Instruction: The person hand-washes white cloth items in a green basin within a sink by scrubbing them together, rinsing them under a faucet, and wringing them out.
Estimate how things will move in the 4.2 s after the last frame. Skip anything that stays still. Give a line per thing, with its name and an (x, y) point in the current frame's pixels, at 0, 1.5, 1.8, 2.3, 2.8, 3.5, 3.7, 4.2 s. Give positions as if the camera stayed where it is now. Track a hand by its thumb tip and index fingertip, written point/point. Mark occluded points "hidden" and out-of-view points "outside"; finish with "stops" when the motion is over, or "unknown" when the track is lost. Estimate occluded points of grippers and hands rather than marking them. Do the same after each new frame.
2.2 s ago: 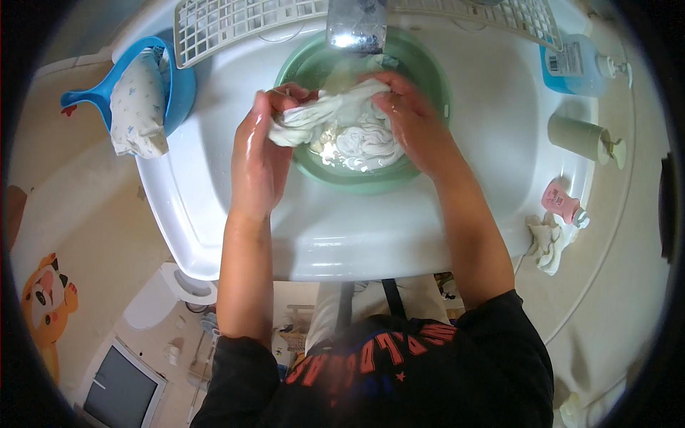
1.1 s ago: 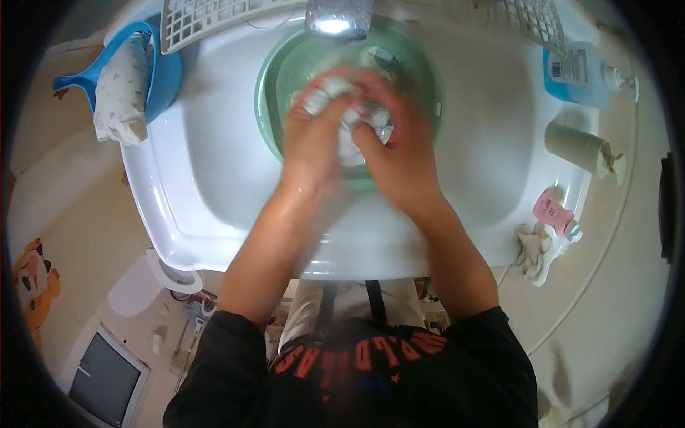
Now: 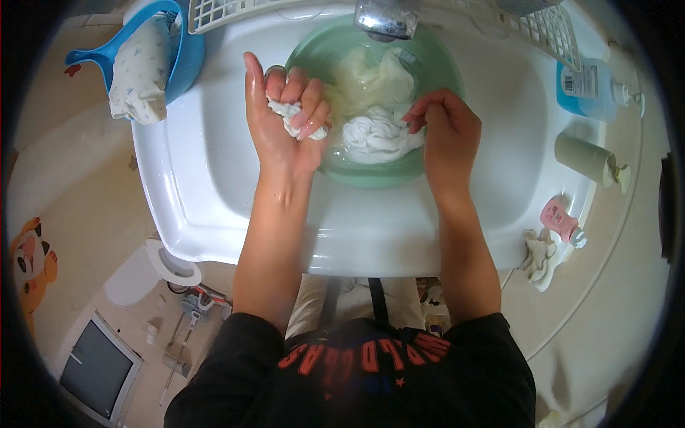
small greenish-white cloth: (296, 118) (377, 74) (377, 73) (374, 75) (351, 75) (384, 97) (362, 99) (374, 85)
left hand: (263, 62)/(280, 95) (346, 35)/(380, 24) (368, 74)/(369, 53) (352, 68)/(345, 36) (338, 66)/(331, 30) (359, 91)/(360, 80) (339, 59)/(349, 60) (370, 73)/(351, 28)
right hand: (432, 109)/(415, 113) (496, 12)/(473, 24) (390, 67)/(392, 51) (366, 72)/(358, 61) (366, 90)/(355, 71) (419, 46)/(392, 30) (400, 53)/(364, 41) (393, 64)/(386, 41)

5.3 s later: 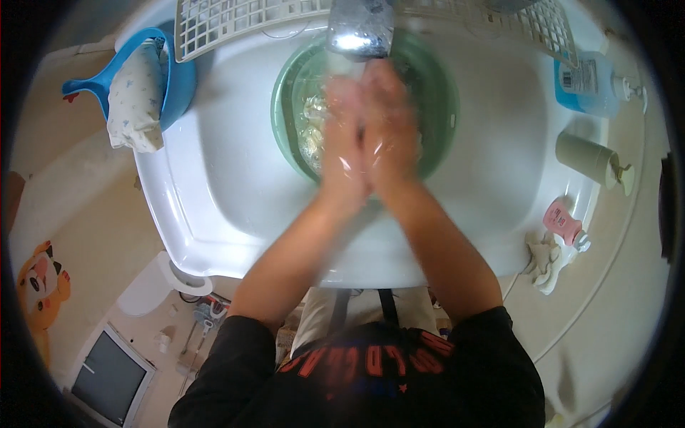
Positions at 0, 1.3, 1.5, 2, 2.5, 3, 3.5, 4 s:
small greenish-white cloth: hidden (255, 145) (248, 159) (240, 160) (242, 189) (244, 180) (241, 182) (234, 180)
larger white cloth: (378, 149) (378, 149) (378, 149) (378, 149) (349, 147) (360, 122) (347, 141) (351, 106)
pale yellow cloth: (314, 131) (314, 131) (314, 131) (314, 131) (317, 119) (325, 85) (339, 81) (342, 69)
left hand: (353, 90)/(347, 58) (265, 113)/(272, 125) (231, 115)/(248, 147) (254, 135)/(252, 139) (218, 139)/(238, 171) (219, 138)/(235, 172) (227, 137)/(247, 150) (202, 148)/(223, 177)
right hand: (360, 92)/(359, 61) (453, 97)/(434, 83) (453, 97)/(435, 92) (449, 101)/(432, 103) (345, 137)/(333, 106) (352, 97)/(358, 82) (361, 130)/(340, 98) (371, 110)/(358, 61)

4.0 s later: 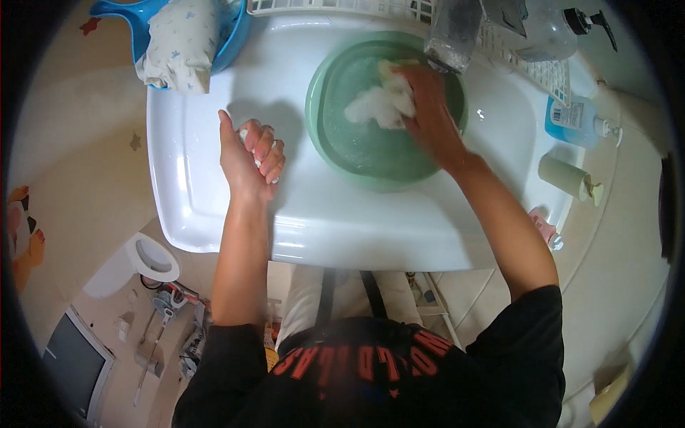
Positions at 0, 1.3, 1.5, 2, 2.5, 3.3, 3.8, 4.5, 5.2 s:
small greenish-white cloth: (257, 152) (238, 159) (237, 159) (251, 148) (267, 166) (268, 185) (188, 6) outside outside
larger white cloth: (381, 104) (371, 117) (370, 118) (371, 116) (374, 81) (365, 127) (352, 132) (392, 103) (441, 124)
pale yellow cloth: (394, 71) (418, 115) hidden hidden hidden (422, 91) (405, 102) (398, 133) (398, 133)
left hand: (228, 113)/(247, 147) (215, 105)/(226, 155) (212, 105)/(226, 156) (236, 127)/(245, 103) (269, 130)/(278, 110) (243, 126)/(245, 170) (156, 3)/outside (361, 128)/(366, 105) (376, 109)/(376, 99)
right hand: (395, 112)/(396, 67) (371, 115)/(374, 102) (359, 90)/(365, 86) (376, 130)/(375, 101) (370, 80)/(379, 65) (364, 87)/(371, 81) (369, 150)/(361, 128) (417, 122)/(410, 105) (496, 126)/(485, 111)

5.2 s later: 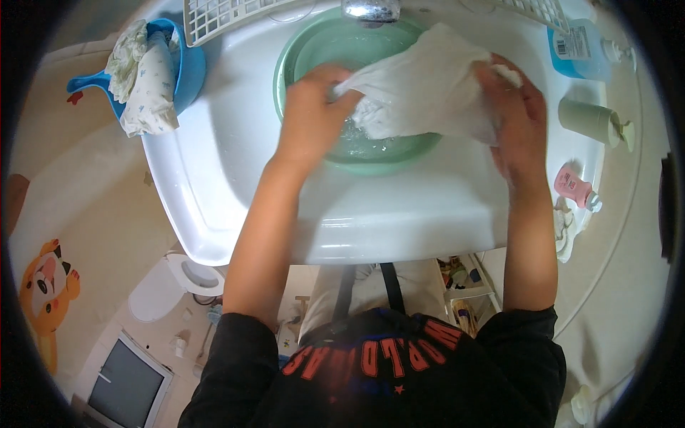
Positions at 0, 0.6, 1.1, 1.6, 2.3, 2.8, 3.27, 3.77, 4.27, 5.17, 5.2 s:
larger white cloth: (423, 88) (375, 94) (357, 79) (372, 75) (363, 75) (341, 91) (361, 59) (347, 104) (281, 89) (373, 100) (376, 100)
left hand: (354, 92)/(352, 81) (259, 69)/(263, 64) (334, 46)/(344, 35) (358, 35)/(367, 25) (353, 62)/(355, 61) (270, 56)/(269, 65) (350, 40)/(368, 57) (318, 49)/(343, 67) (269, 79)/(244, 47) (350, 69)/(369, 77) (342, 63)/(364, 71)
right hand: (482, 72)/(469, 60) (507, 50)/(486, 41) outside outside (435, 66)/(441, 45) (380, 76)/(369, 66) (361, 51)/(361, 66) (357, 43)/(352, 68) (363, 54)/(357, 44) (355, 67)/(359, 71) (360, 64)/(362, 69)

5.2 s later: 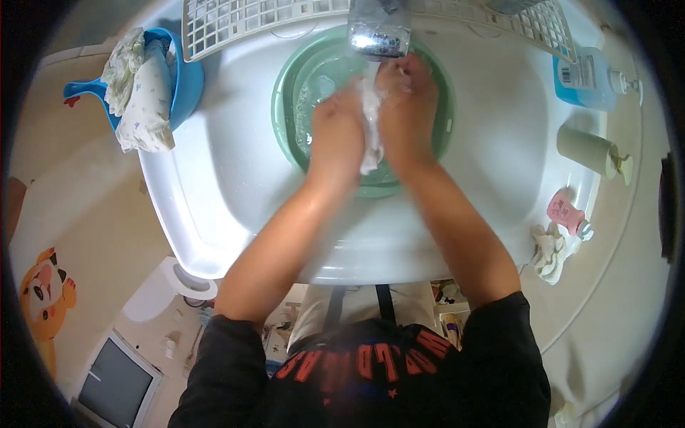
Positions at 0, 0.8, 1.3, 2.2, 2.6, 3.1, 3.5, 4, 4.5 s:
larger white cloth: (371, 123) (335, 101) (355, 116) (431, 123) (474, 124) (357, 114) (276, 124) (363, 117) (365, 129)
left hand: (338, 83)/(360, 92) (291, 95)/(297, 77) (331, 70)/(352, 75) (356, 99)/(379, 89) (406, 98)/(397, 81) (252, 87)/(268, 80) (159, 138)/(170, 121) (263, 108)/(262, 95) (302, 75)/(392, 74)
right hand: (357, 85)/(359, 90) (361, 99)/(358, 81) (400, 91)/(392, 61) (505, 120)/(509, 81) (566, 144)/(583, 125) (488, 117)/(484, 92) (408, 68)/(415, 57) (455, 70)/(435, 58) (462, 111)/(441, 77)

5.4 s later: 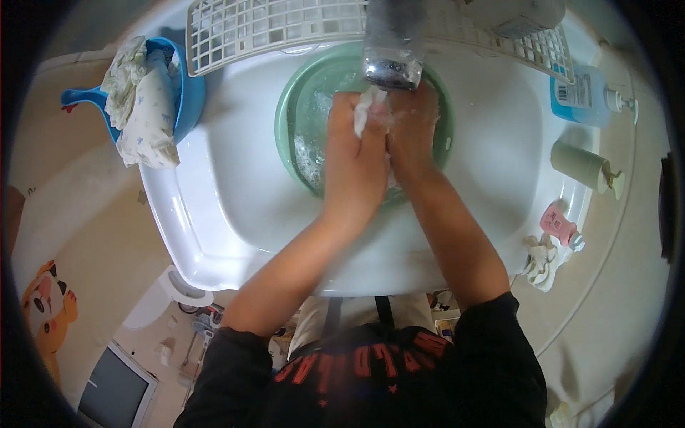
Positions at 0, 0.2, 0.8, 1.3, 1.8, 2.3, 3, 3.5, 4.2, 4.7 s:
larger white cloth: (371, 112) (355, 119) (413, 134) (387, 138) (376, 117) (380, 119) (347, 187) (334, 193) (357, 189) (333, 185)
left hand: (355, 96)/(354, 97) (349, 99)/(346, 95) (363, 116)/(372, 91) (359, 99)/(384, 95) (335, 113)/(326, 97) (345, 79)/(371, 80) (325, 147)/(324, 126) (374, 194)/(344, 127) (349, 144)/(367, 119) (314, 106)/(349, 145)
right hand: (368, 96)/(372, 103) (368, 99)/(371, 108) (456, 95)/(449, 89) (428, 87)/(427, 86) (403, 91)/(400, 77) (401, 126)/(433, 105) (419, 139)/(455, 86) (359, 147)/(337, 133) (350, 146)/(324, 133) (325, 149)/(328, 147)

